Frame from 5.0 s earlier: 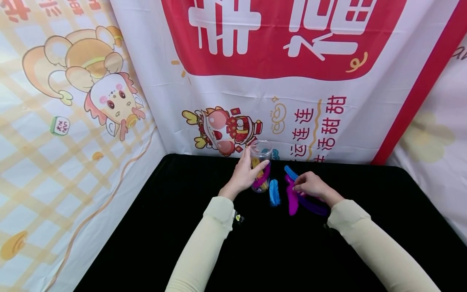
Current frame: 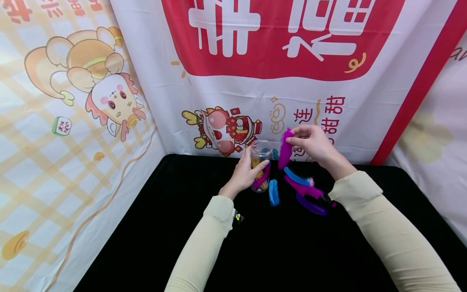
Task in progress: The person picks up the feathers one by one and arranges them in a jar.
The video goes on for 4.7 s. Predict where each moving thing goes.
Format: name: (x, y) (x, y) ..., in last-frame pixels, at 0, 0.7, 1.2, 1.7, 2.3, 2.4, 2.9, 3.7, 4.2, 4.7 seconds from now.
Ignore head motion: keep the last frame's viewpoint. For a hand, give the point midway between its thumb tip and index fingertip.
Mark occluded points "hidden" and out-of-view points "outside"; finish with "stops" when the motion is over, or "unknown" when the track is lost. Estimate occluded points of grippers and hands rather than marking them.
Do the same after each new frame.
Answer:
magenta feather: (286, 149) (283, 141) (281, 136) (277, 131) (270, 132) (269, 133) (266, 139) (262, 147) (259, 174) (259, 174)
right hand: (283, 139) (282, 131) (282, 125) (277, 120) (271, 122) (270, 123) (266, 129) (263, 132) stops

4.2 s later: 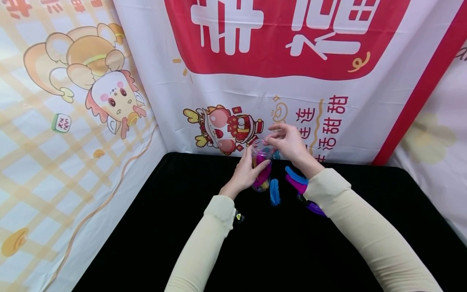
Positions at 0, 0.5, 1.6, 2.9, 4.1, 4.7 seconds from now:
right hand: (263, 133) (264, 133) (277, 143) (291, 170) (298, 191) (300, 195)

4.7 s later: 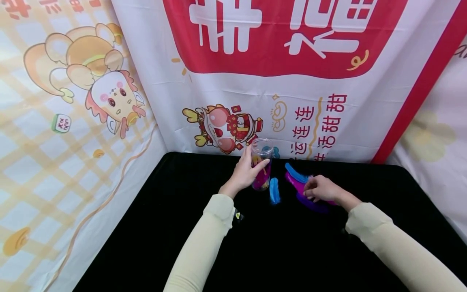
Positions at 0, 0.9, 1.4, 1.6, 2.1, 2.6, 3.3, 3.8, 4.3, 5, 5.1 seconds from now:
dark purple feather: (312, 205) (311, 207) (312, 209) (312, 210) (308, 209) (302, 201) (296, 187) (295, 180) (293, 174) (289, 157) (289, 155)
right hand: (299, 193) (300, 204) (300, 205) (300, 203) (301, 198) (299, 190) (294, 177) (293, 170) (292, 162) (291, 147) (290, 145)

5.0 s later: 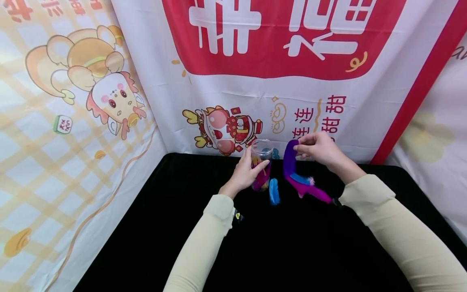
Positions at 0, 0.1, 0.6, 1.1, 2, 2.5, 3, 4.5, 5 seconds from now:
dark purple feather: (289, 158) (288, 156) (285, 148) (280, 139) (273, 126) (270, 133) (266, 141) (262, 172) (262, 172)
right hand: (290, 148) (290, 146) (286, 138) (283, 129) (276, 117) (272, 122) (268, 130) (262, 141) (266, 141)

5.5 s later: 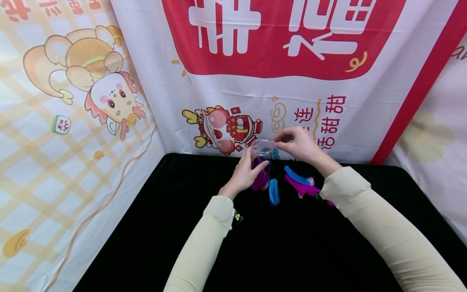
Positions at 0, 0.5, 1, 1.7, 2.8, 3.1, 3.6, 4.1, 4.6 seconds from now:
right hand: (271, 142) (275, 147) (276, 153) (276, 167) (276, 179) (276, 180) (272, 182) (269, 186) (270, 186)

